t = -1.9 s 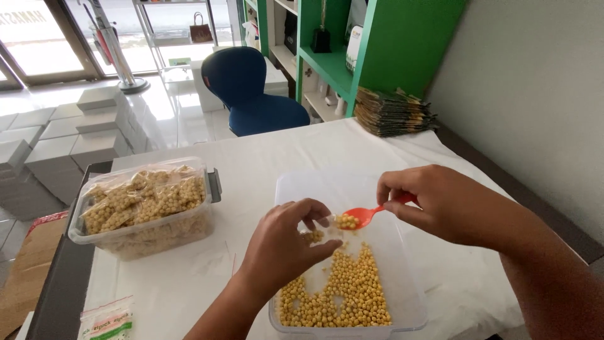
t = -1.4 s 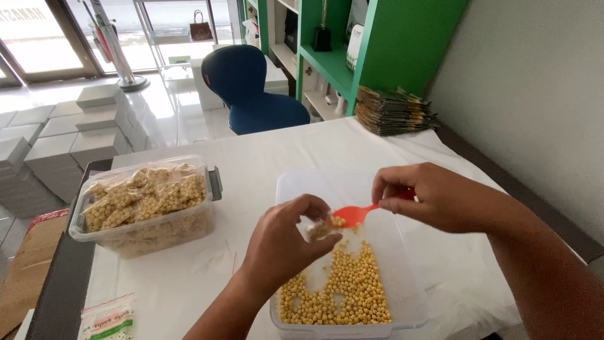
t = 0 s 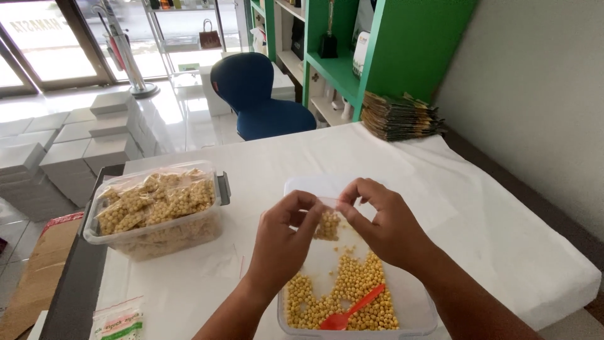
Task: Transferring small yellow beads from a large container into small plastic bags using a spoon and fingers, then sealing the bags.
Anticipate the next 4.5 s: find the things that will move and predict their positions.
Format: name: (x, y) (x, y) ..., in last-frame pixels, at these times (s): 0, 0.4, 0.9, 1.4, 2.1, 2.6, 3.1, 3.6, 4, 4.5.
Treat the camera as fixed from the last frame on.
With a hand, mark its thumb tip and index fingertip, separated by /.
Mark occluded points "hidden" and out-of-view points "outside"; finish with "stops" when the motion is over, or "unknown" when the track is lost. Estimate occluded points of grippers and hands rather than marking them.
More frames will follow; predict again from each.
small clear zip bag: (327, 221) (332, 228) (331, 232) (220, 191) hidden hidden hidden hidden hidden hidden
small clear zip bag: hidden hidden hidden hidden hidden (202, 310) (284, 253) (331, 231) (342, 234) (341, 239)
left hand: (324, 207)/(326, 214) (330, 214)/(328, 218) (330, 214)/(331, 214) (200, 170)/(203, 181) (203, 269)/(205, 238) (210, 328)/(213, 325) (283, 245)/(286, 250) (321, 213)/(333, 209) (346, 230)/(328, 241) (345, 229)/(336, 253)
right hand: (340, 206)/(342, 211) (340, 211)/(342, 217) (333, 213)/(341, 218) (360, 254)/(370, 252) (359, 285)/(362, 274) (362, 287)/(362, 273) (343, 264)/(338, 256) (345, 231)/(343, 236) (342, 228)/(349, 239) (339, 235)/(342, 246)

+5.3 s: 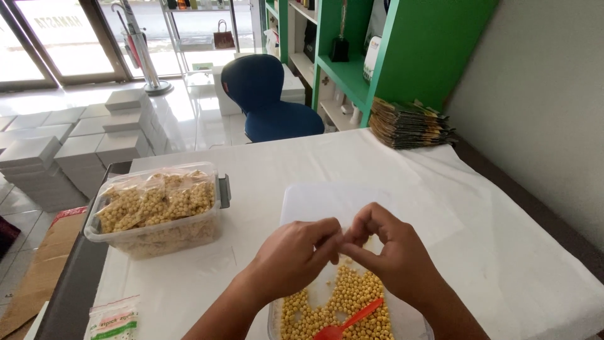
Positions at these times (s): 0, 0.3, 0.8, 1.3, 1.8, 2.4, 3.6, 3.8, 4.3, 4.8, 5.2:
red plastic spoon: (345, 325) (345, 325) (345, 325) (345, 325) (345, 325) (345, 325) (368, 257) (382, 288) (348, 290) (352, 289) (383, 237)
small clear zip bag: (341, 247) (341, 245) (341, 242) (344, 247) (344, 240) (333, 234) (327, 226) (327, 229) (324, 227) (325, 229) (326, 234)
left hand: (343, 234)/(336, 252) (339, 229)/(337, 242) (342, 230)/(337, 244) (340, 244)/(330, 256) (352, 258)/(353, 221) (347, 240)/(346, 217) (336, 234)/(331, 206) (335, 235)/(331, 206) (334, 238)/(333, 204) (334, 239)/(336, 209) (345, 246)/(337, 217)
right hand: (340, 242)/(353, 241) (345, 236)/(349, 237) (343, 234)/(346, 248) (344, 247)/(349, 253) (344, 237)/(354, 244) (336, 229)/(347, 227) (371, 241)/(377, 248) (380, 263)/(387, 269) (355, 278)/(364, 283) (358, 276)/(353, 282) (396, 228)/(396, 236)

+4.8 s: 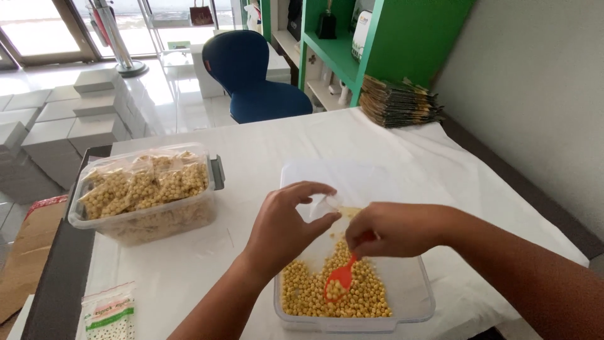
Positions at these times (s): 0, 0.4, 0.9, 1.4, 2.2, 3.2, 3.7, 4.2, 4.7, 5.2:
red plastic spoon: (350, 264) (382, 213) (375, 189) (382, 197) (350, 262) (378, 192) (376, 191) (379, 214) (353, 293) (358, 249)
left hand: (333, 217)/(334, 187) (343, 223)/(335, 195) (346, 228)/(336, 197) (337, 212)/(326, 188) (335, 214)/(331, 190) (344, 228)/(337, 199) (344, 229)/(338, 200) (338, 208)/(327, 185) (336, 205)/(332, 182) (335, 215)/(331, 193)
right hand: (356, 252)/(350, 258) (393, 204)/(393, 211) (387, 181)/(388, 194) (393, 192)/(400, 201) (360, 246)/(360, 252) (393, 183)/(397, 196) (389, 180)/(403, 193) (393, 203)/(395, 210) (357, 278)/(360, 284) (366, 233)/(363, 243)

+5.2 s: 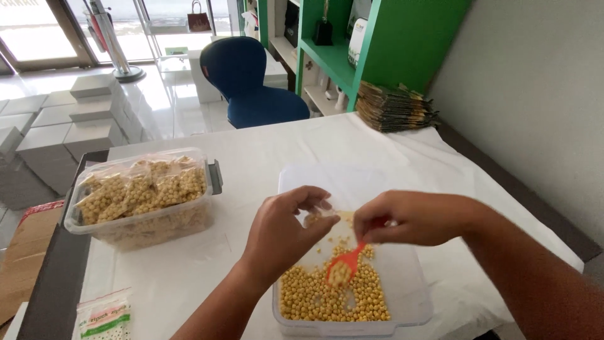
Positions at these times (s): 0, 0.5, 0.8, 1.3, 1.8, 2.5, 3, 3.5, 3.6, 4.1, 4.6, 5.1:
red plastic spoon: (356, 252) (377, 190) (372, 196) (373, 192) (378, 189) (336, 289) stops
small clear zip bag: (317, 217) (320, 218) (321, 219) (322, 220) (322, 213) (324, 232) (329, 220) (332, 224) (334, 225) (328, 222) (198, 175) hidden
left hand: (333, 218)/(329, 196) (340, 225)/(330, 202) (341, 227)/(332, 204) (340, 226)/(332, 204) (338, 218)/(321, 205) (339, 213)/(317, 217) (324, 204)/(322, 208) (326, 207)/(324, 212) (329, 207)/(326, 213) (326, 209)/(323, 216) (182, 153)/(186, 160) (133, 223)/(113, 182)
right hand: (364, 236)/(361, 246) (398, 182)/(395, 196) (390, 185)/(387, 197) (387, 182)/(389, 195) (395, 189)/(408, 202) (323, 224)/(326, 223) (341, 203)/(343, 212) (341, 205)/(344, 214) (341, 206)/(343, 214) (340, 209)/(346, 218) (338, 268)/(347, 266) (337, 274)/(342, 267)

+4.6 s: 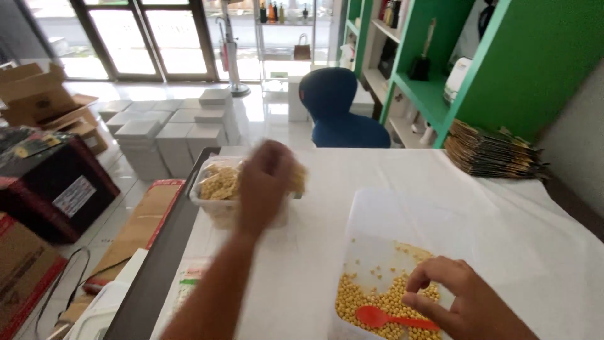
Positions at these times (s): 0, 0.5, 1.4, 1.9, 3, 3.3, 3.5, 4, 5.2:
small clear zip bag: hidden hidden (279, 265) (319, 251) (417, 256) (413, 251) (411, 249) (414, 250) (409, 245)
left hand: (287, 157)/(289, 163) (236, 204)/(229, 171) (281, 273)/(282, 262) (312, 238)/(314, 251) (427, 252)/(401, 259) (422, 239)/(409, 259) (415, 235)/(405, 253) (416, 239)/(405, 252) (412, 254)/(407, 244)
right hand: (401, 293)/(410, 296) (397, 301)/(403, 297) (399, 302)/(409, 302) (393, 300)/(404, 303) (407, 248)/(415, 264) (407, 249)/(418, 263) (408, 249)/(414, 262) (410, 244)/(406, 255) (421, 254)/(429, 260)

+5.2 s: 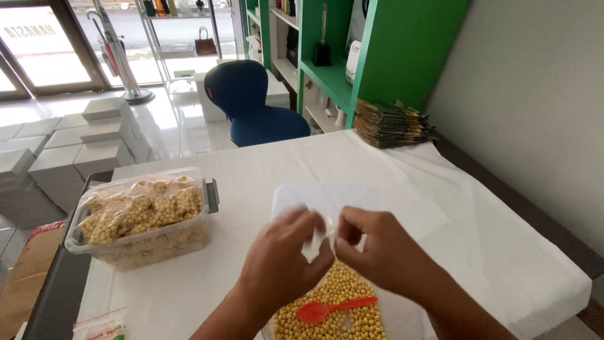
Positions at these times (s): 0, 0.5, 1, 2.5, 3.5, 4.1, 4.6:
red plastic spoon: (333, 307) (333, 307) (333, 307) (330, 325) (373, 225) (374, 227) (372, 216)
small clear zip bag: (326, 238) (335, 238) (337, 243) (322, 225) (324, 245) (325, 247) (315, 222)
left hand: (330, 247)/(323, 239) (346, 251)/(343, 220) (346, 257)/(343, 227) (335, 236)/(324, 210) (347, 263)/(333, 232) (347, 265)/(333, 236) (329, 225)/(319, 206)
right hand: (339, 244)/(347, 248) (332, 231)/(346, 238) (325, 227)/(340, 241) (344, 309)/(345, 323) (389, 219)/(395, 233) (385, 220)/(391, 233) (387, 213)/(396, 221)

